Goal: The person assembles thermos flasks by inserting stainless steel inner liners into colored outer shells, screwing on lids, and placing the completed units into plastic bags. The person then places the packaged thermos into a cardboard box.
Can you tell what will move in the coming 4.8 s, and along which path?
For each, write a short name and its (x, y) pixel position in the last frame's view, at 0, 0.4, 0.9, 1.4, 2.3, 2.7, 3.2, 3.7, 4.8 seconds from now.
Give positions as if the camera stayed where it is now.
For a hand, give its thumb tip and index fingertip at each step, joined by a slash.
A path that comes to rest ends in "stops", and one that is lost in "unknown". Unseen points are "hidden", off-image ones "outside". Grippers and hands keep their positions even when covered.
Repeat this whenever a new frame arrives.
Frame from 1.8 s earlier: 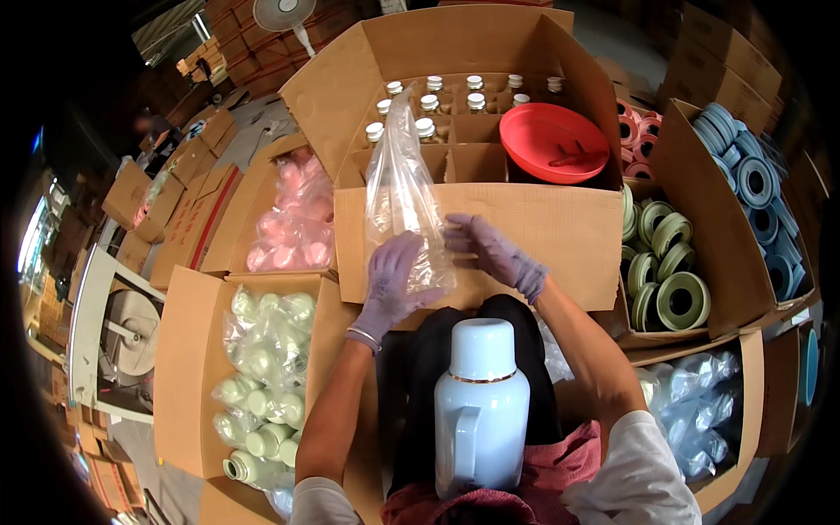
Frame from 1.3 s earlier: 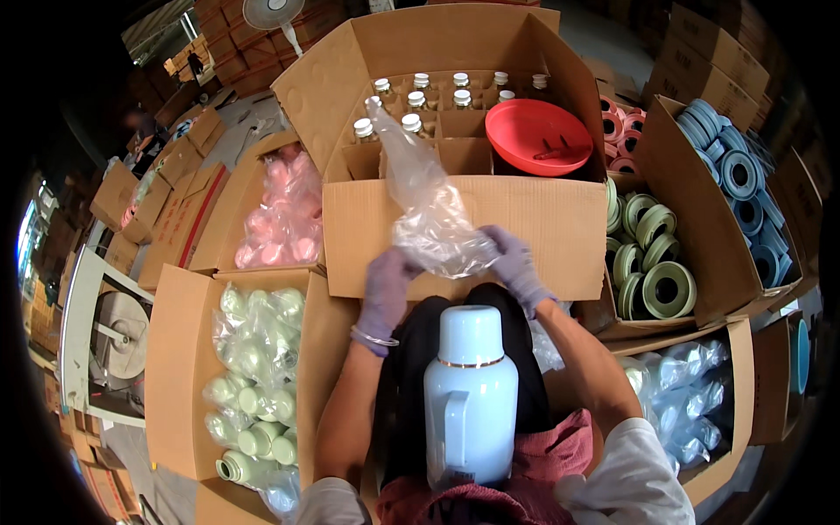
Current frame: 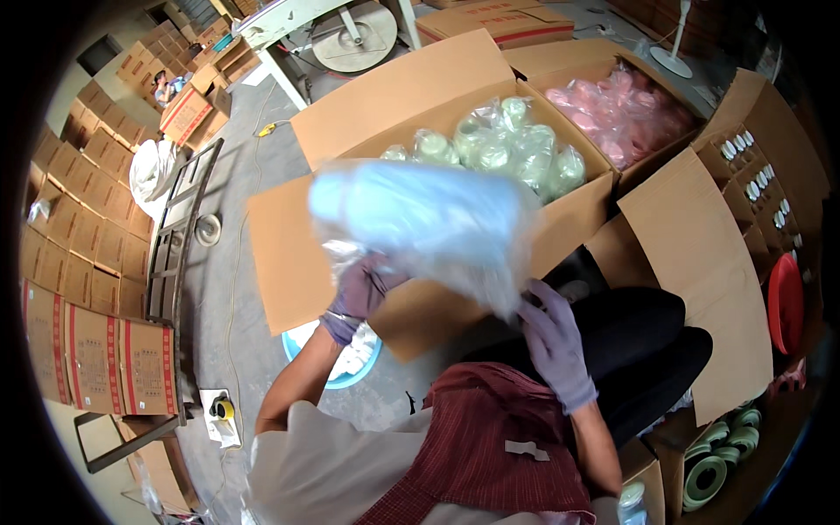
blue thermos flask: (423, 217) (366, 210) (486, 174) (483, 204) (462, 192) (456, 160) (380, 187) (366, 219) (370, 222)
clear plastic bag: (430, 232) (364, 201) (479, 172) (480, 195) (463, 186) (461, 154) (379, 190) (368, 219) (365, 219)
green thermos shell: hidden hidden (359, 208) (359, 208) (359, 208) (364, 203) (238, 185) (291, 167) (687, 370)
green cup lid: hidden hidden hidden (395, 247) (377, 227) (357, 179) (238, 256) (275, 264) (784, 286)
left hand: (372, 261)/(387, 256) (353, 238)/(351, 229) (422, 196)/(418, 171) (380, 249)/(375, 250) (367, 235)/(364, 233) (359, 194)/(366, 204) (261, 239)/(243, 228) (310, 236)/(302, 223) (782, 281)/(777, 288)
right hand: (533, 337)/(525, 314) (557, 335)/(554, 314) (443, 212)/(426, 177) (527, 178)/(529, 157) (507, 168)/(508, 148) (503, 133)/(500, 112) (360, 230)/(358, 228) (377, 259)/(368, 254) (733, 370)/(725, 363)

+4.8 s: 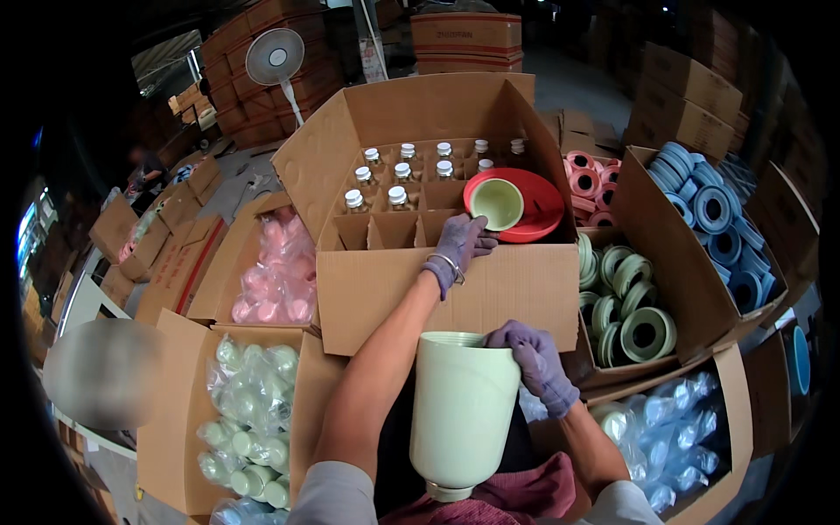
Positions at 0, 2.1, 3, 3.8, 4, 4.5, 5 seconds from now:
green thermos shell: (462, 413) (393, 476) (438, 362) (459, 371) (449, 388) (455, 449) (452, 449)
silver inner liner: (398, 198) hidden (551, 285) (531, 396) (519, 398) (489, 402) (460, 405)
green screw-on base: (647, 333) (647, 333) (647, 333) (647, 333) (647, 333) (647, 317) (486, 297)
left hand: (479, 217)/(484, 224) (367, 474)/(349, 441) (441, 372)/(425, 346) (411, 344)/(410, 319) (421, 360)/(432, 332) (484, 407)/(476, 393) (487, 313)/(491, 294)
right hand: (506, 349)/(497, 351) (475, 519)/(478, 443) (509, 334)/(511, 260) (494, 434)/(514, 338) (497, 461)/(504, 415) (668, 318)/(672, 311) (538, 309)/(531, 273)

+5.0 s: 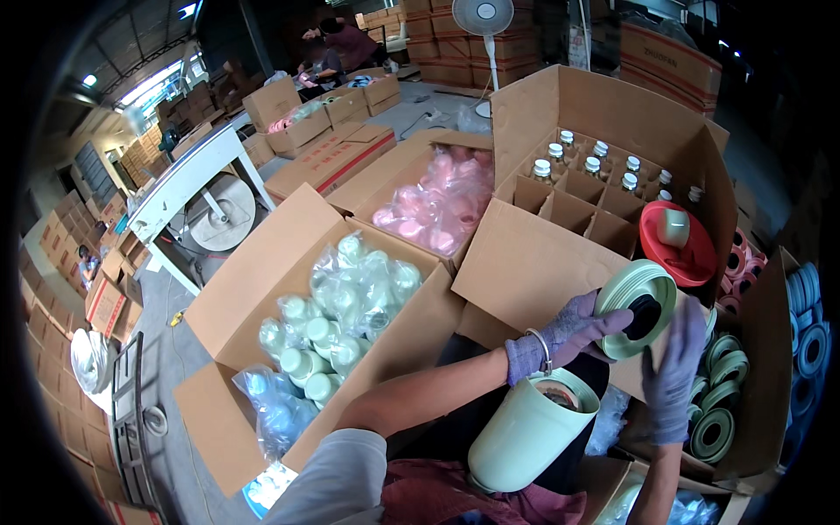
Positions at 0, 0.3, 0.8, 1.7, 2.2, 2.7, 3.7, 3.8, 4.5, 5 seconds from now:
green thermos shell: (528, 433) (528, 433) (528, 433) (522, 431) (517, 433) (528, 483) (575, 443) (576, 440) (536, 460) (559, 416)
green screw-on base: (635, 308) (622, 297) (611, 315) (558, 380) (559, 386) (605, 491) (645, 469) (643, 464) (607, 494) (640, 435)
left hand: (631, 323)/(634, 310) (624, 320)/(618, 298) (594, 316)/(609, 304) (535, 403)/(568, 367) (546, 401)/(560, 370) (498, 447)/(520, 438) (555, 395)/(576, 385) (565, 398)/(585, 386) (561, 383)/(565, 393) (547, 374)/(560, 361)
right hand: (661, 346)/(676, 308) (620, 350)/(647, 304) (620, 343)/(600, 318) (601, 371)/(582, 362) (590, 375)/(564, 372) (619, 475)/(620, 451) (658, 464)/(666, 417) (665, 442)/(662, 410) (593, 506)/(621, 463) (652, 416)/(653, 380)

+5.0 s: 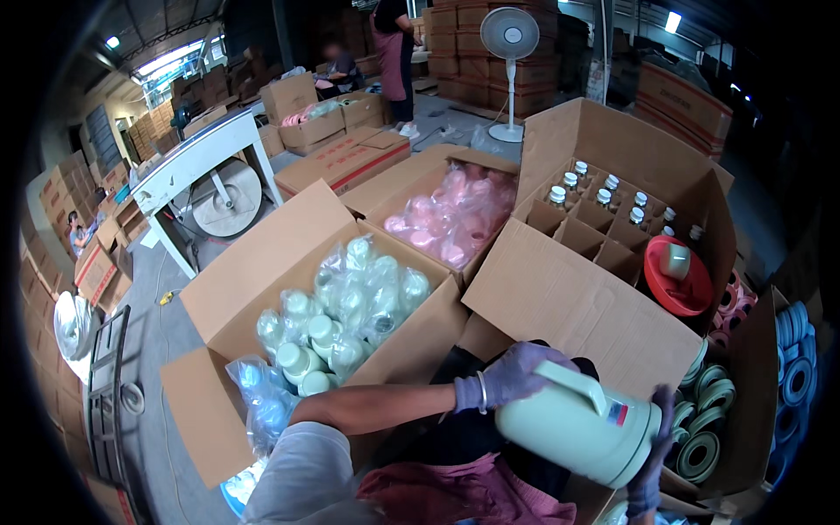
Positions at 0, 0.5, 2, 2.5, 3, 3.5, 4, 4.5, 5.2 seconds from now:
green thermos shell: (571, 423) (585, 417) (574, 258) (587, 241) (596, 271) (501, 371) (523, 449) stops
green cup lid: (675, 260) (675, 260) (675, 260) (681, 247) (627, 361) (598, 372) (566, 381) (578, 383) (578, 383)
silver inner liner: hidden (517, 354) hidden (603, 310) hidden hidden hidden hidden hidden
green screw-on base: (643, 444) (640, 445) hidden hidden hidden (482, 359) hidden hidden hidden
clear plastic bag: hidden hidden hidden hidden hidden hidden hidden outside (693, 320)
left hand: (559, 384)/(572, 373) (582, 407)/(599, 398) (538, 284)/(544, 271) (559, 265)/(582, 262) (579, 326)/(591, 312) (557, 308)/(573, 283) (500, 396)/(516, 369) (506, 323)/(516, 317) (625, 371)/(648, 316)
right hand: (654, 427)/(655, 395) (657, 417)/(645, 396) (682, 283)/(700, 258) (668, 264)/(685, 238) (644, 367)/(618, 353) (609, 408)/(596, 399) outside outside (737, 248)/(729, 245)

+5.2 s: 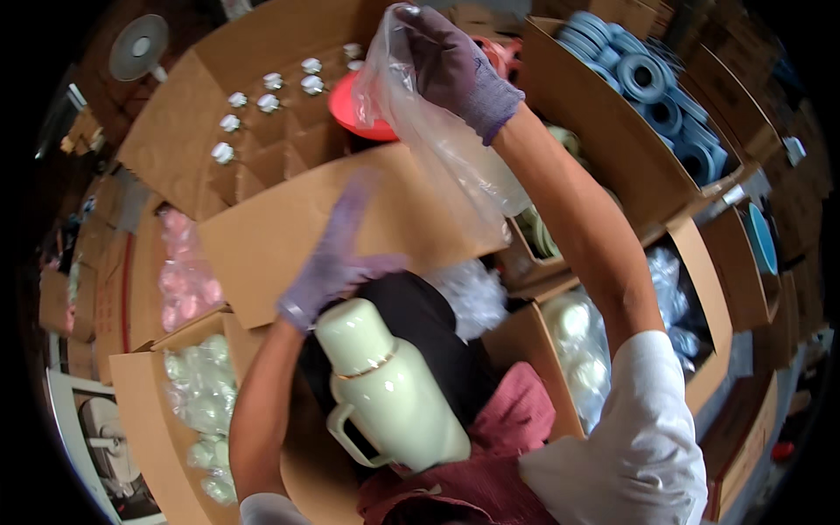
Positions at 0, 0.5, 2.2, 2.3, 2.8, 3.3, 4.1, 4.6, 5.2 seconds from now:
green thermos shell: (398, 404) (398, 404) (406, 413) (404, 409) (367, 404) (511, 319) (616, 415) (616, 415) hidden
green cup lid: (353, 335) (353, 335) (381, 366) (379, 355) (319, 333) (454, 281) (658, 399) (658, 399) hidden
clear plastic bag: (433, 131) (354, 142) (403, 399) (409, 399) (363, 400) (506, 319) (614, 415) (614, 415) hidden
blue thermos shell: hidden hidden (621, 393) (621, 393) (621, 393) (621, 393) (677, 278) (366, 269) (373, 321)
blue cup lid: hidden hidden (640, 390) (640, 390) (640, 390) (640, 390) (755, 259) (506, 298) (427, 164)
left hand: (401, 257)/(374, 179) (352, 185)/(350, 178) (285, 406)/(311, 404) (331, 414)/(327, 384) (286, 411)/(304, 406) (427, 360)/(431, 353) (578, 304)/(597, 308) (278, 253)/(294, 246) (239, 234)/(235, 190)
right hand: (421, 16)/(406, 23) (406, 191)/(418, 143) (504, 469)/(500, 460) (525, 467)/(518, 457) (594, 378)/(597, 365) (601, 429)/(602, 416) (717, 339)/(716, 317) (508, 346)/(529, 254) (287, 130)/(286, 104)

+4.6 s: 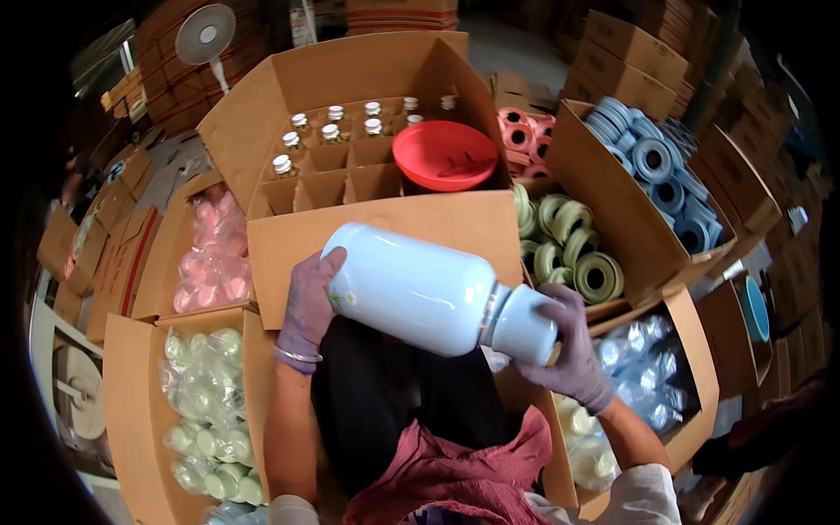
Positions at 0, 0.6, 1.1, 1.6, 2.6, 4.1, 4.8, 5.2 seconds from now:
blue thermos shell: (413, 289) (409, 335) (406, 370) (406, 370) (382, 400) (409, 296) (372, 325) (381, 325)
blue cup lid: (528, 324) (474, 214) (444, 159) stops
silver inner liner: (283, 168) (283, 168) (285, 161) (335, 209) (417, 385) (496, 271) (400, 300) (498, 377)
left hand: (342, 257)/(353, 257) (337, 226)/(336, 191) (317, 178)/(314, 164) (278, 183)/(320, 172) (376, 368)/(355, 327) (391, 311)/(371, 287) (394, 326)/(379, 309) (355, 273)/(346, 261)
right hand: (527, 360)/(552, 287) (349, 158)/(352, 135) (281, 175)/(287, 152) (379, 276)/(363, 225) (445, 451)/(391, 346) (477, 298)/(485, 216) (359, 311)/(339, 235) (459, 410)/(483, 320)

